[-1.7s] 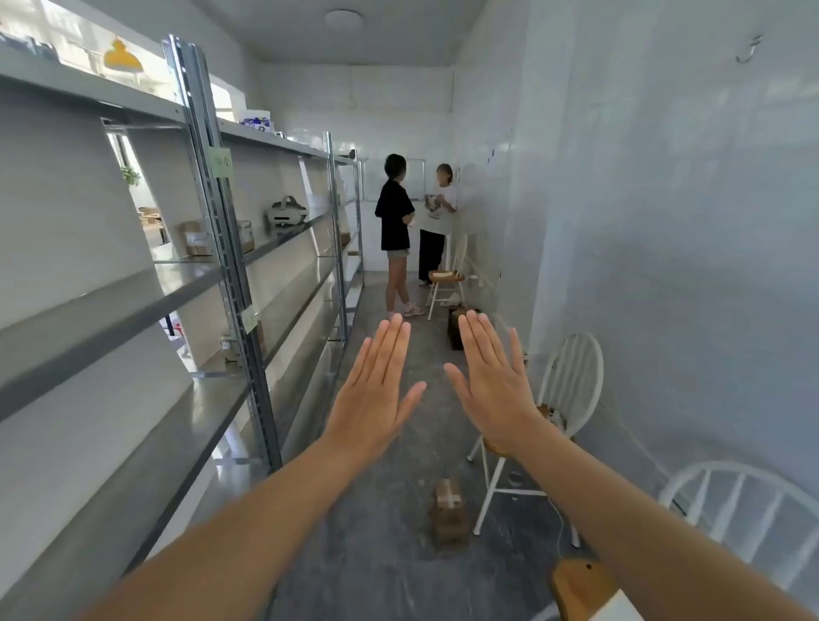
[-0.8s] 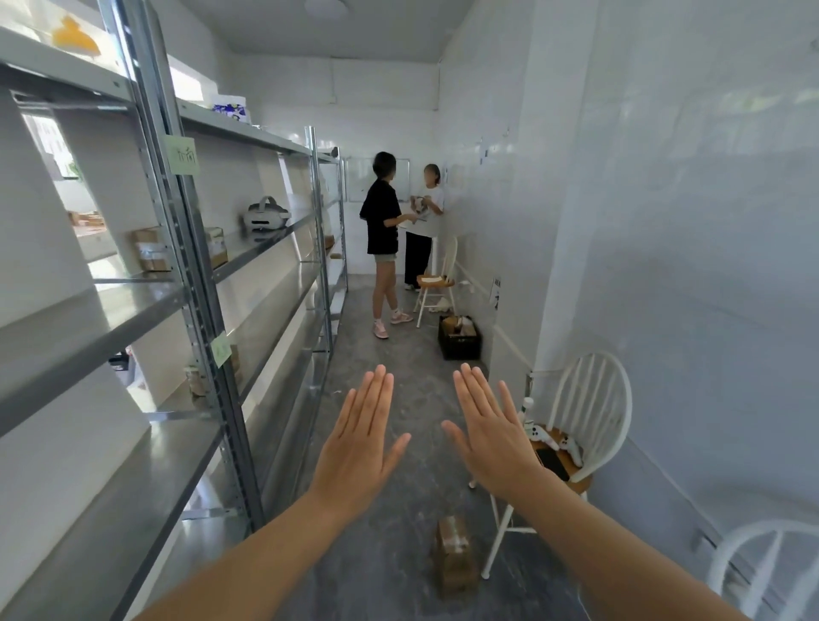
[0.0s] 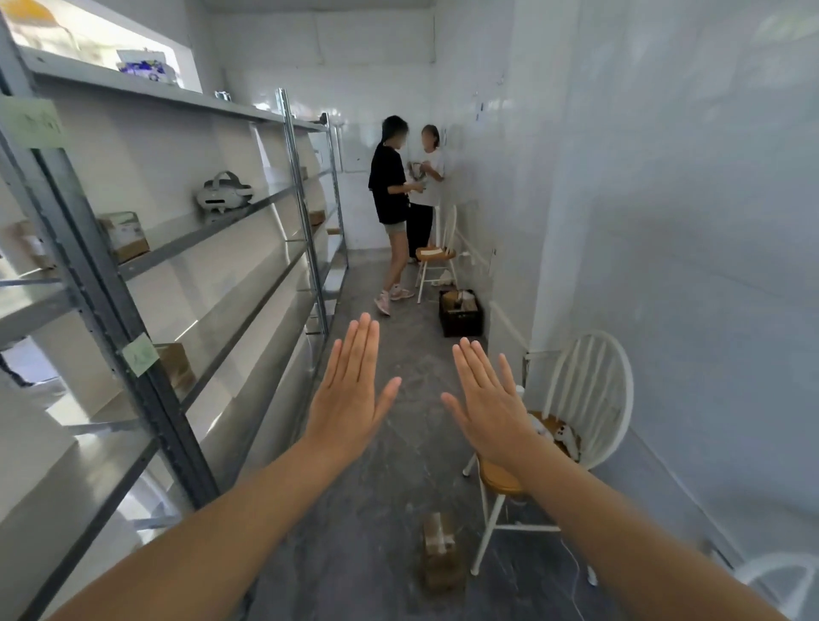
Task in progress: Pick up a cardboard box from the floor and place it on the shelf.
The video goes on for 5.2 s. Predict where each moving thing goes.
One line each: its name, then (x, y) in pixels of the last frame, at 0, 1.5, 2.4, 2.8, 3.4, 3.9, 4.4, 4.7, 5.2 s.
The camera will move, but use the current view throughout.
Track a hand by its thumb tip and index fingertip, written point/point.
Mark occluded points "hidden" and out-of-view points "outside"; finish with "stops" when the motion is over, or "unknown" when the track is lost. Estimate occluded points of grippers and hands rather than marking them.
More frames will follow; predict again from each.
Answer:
small taped cardboard box with green note: (440, 539) (440, 539) (440, 539) (440, 539) (440, 539) (440, 539) (440, 540) (443, 548) (437, 512)
left hand: (397, 377)/(369, 323) (378, 344)/(365, 314) (413, 334)/(401, 310) (432, 350)/(416, 330) (415, 385)/(399, 374) (417, 468)/(404, 469) (421, 518)/(421, 529) (421, 527)/(428, 545) (414, 490)/(423, 509)
right hand: (443, 390)/(458, 343) (387, 333)/(405, 313) (414, 322)/(421, 307) (435, 349)/(440, 332) (435, 397)/(441, 385) (441, 478)/(448, 471) (448, 513)/(456, 519) (451, 519)/(450, 534) (447, 487)/(441, 498)

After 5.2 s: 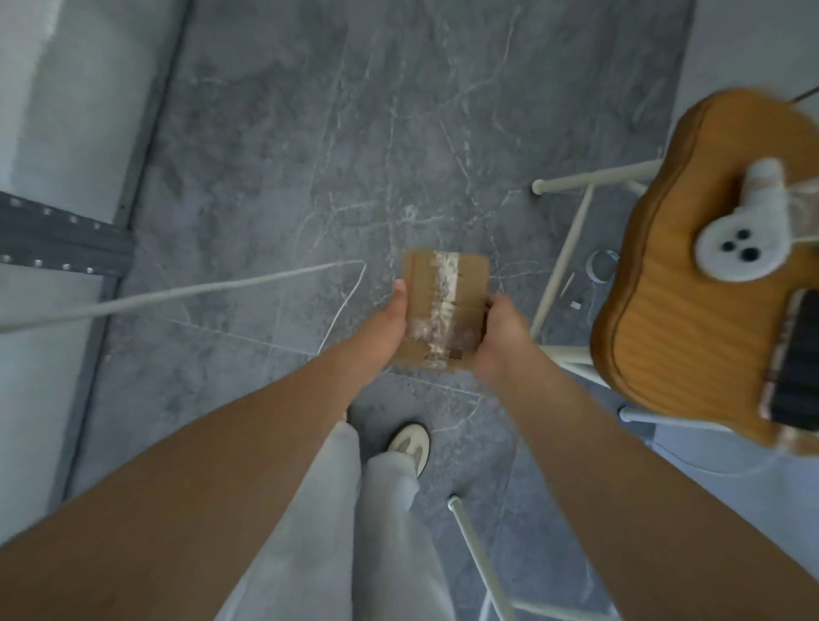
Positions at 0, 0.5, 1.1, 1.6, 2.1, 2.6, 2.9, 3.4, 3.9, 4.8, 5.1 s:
small taped cardboard box with green note: (443, 310) (576, 43) hidden hidden hidden hidden hidden hidden hidden hidden hidden
right hand: (490, 291)/(464, 295) outside/(726, 43) unknown

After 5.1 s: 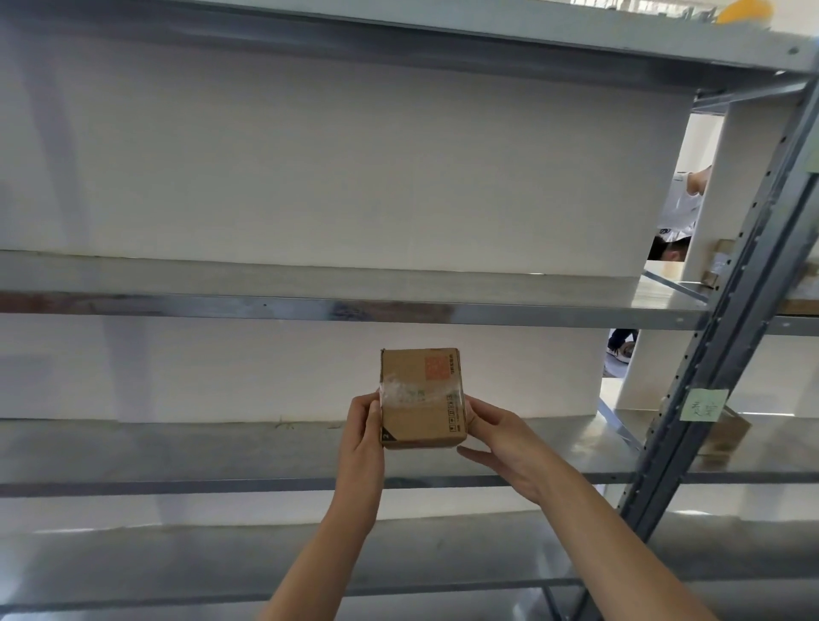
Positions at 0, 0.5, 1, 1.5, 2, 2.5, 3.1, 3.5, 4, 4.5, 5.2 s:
small taped cardboard box with green note: (422, 397) (427, 397) (412, 410) (415, 397) (404, 403) (401, 398) (398, 403) (403, 398) (414, 396) (416, 398) (410, 391)
left hand: (374, 399)/(395, 401) (379, 394)/(390, 371) (351, 374)/(382, 390) (390, 405)/(382, 403) (385, 422)/(365, 402) (368, 433)/(356, 393) (363, 418)/(346, 379) (355, 405)/(350, 379) (353, 408)/(363, 392) (358, 397)/(374, 378) (364, 408)/(350, 372)
right hand: (456, 403)/(442, 396) (462, 405)/(437, 399) (447, 413)/(439, 382) (452, 378)/(437, 358) (436, 401)/(432, 370) (423, 427)/(440, 365) (416, 415)/(433, 361) (452, 385)/(442, 358) (450, 392)/(448, 374) (443, 420)/(449, 367) (491, 356)/(452, 353)

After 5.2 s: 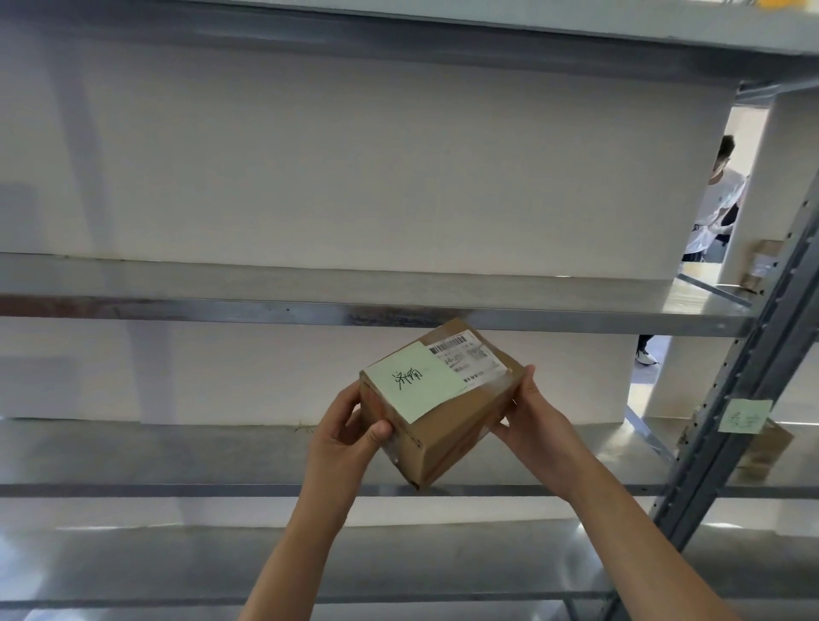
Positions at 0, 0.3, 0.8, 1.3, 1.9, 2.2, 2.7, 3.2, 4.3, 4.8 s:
small taped cardboard box with green note: (440, 402) (428, 395) (418, 372) (437, 349) (425, 389) (304, 402) outside outside outside outside
left hand: (394, 421)/(378, 383) (373, 416)/(343, 380) (345, 393)/(343, 362) (353, 372)/(365, 343) (342, 427)/(347, 392) (202, 459)/(208, 421) outside outside outside outside
right hand: (525, 366)/(483, 362) (507, 372)/(473, 361) (476, 371)/(459, 366) (507, 342)/(479, 323) (498, 372)/(468, 342) (388, 374)/(358, 344) (69, 394)/(39, 366) outside outside outside

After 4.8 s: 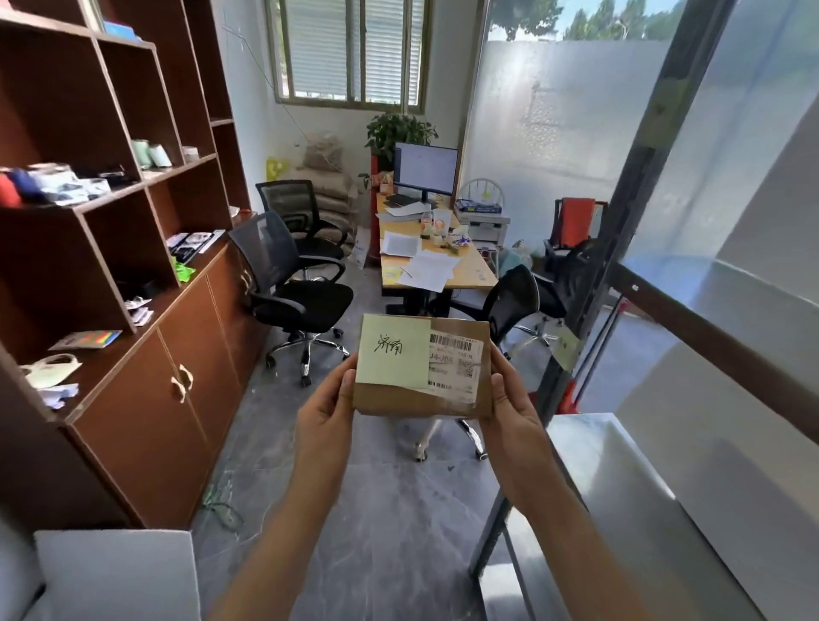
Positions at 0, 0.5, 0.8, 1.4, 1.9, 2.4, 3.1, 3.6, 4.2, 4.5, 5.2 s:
small taped cardboard box with green note: (422, 366) (324, 312) (323, 300) (418, 286) (488, 312) (512, 362) (532, 386) (557, 428) (626, 485) (632, 492) (636, 493)
left hand: (351, 375)/(362, 353) (266, 307)/(279, 296) (270, 293)/(282, 287) (382, 274)/(391, 270) (460, 292)/(470, 291) (492, 346)/(500, 350) (507, 356)/(520, 363) (527, 401)/(539, 402) (592, 446)/(607, 448) (604, 449)/(617, 451) (610, 447)/(619, 454)
right hand: (493, 379)/(479, 345) (377, 318)/(367, 302) (370, 304)/(360, 290) (455, 293)/(447, 286) (521, 326)/(520, 320) (503, 348)/(550, 374) (526, 391)/(575, 406) (550, 430)/(604, 449) (627, 488)/(687, 523) (651, 502)/(692, 531) (656, 500)/(691, 530)

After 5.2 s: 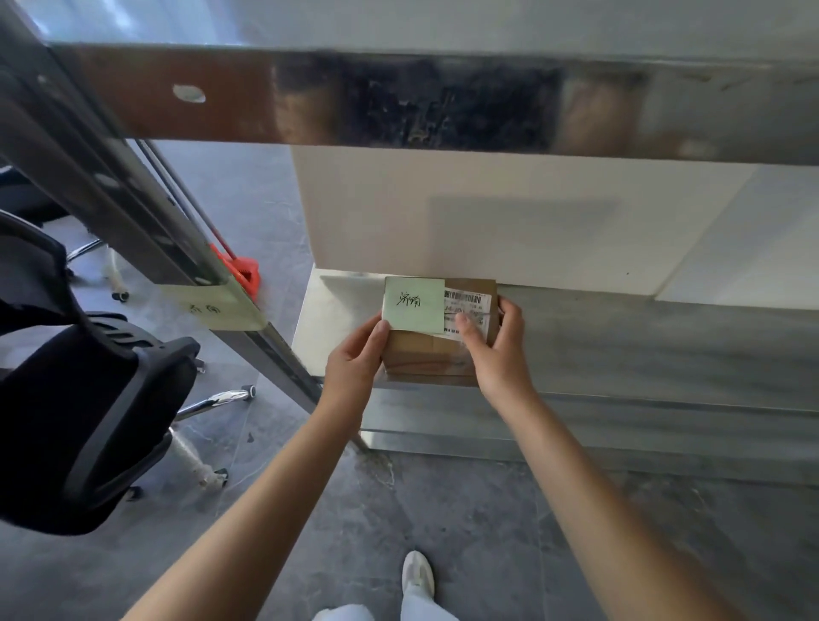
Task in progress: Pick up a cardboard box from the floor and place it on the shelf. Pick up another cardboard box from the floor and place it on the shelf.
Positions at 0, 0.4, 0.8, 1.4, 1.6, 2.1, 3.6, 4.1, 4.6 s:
left hand: (385, 325)/(389, 315) (383, 299)/(379, 272) (557, 361)/(563, 269) unknown
right hand: (459, 317)/(486, 301) (494, 321)/(526, 294) (678, 392)/(798, 317) unknown

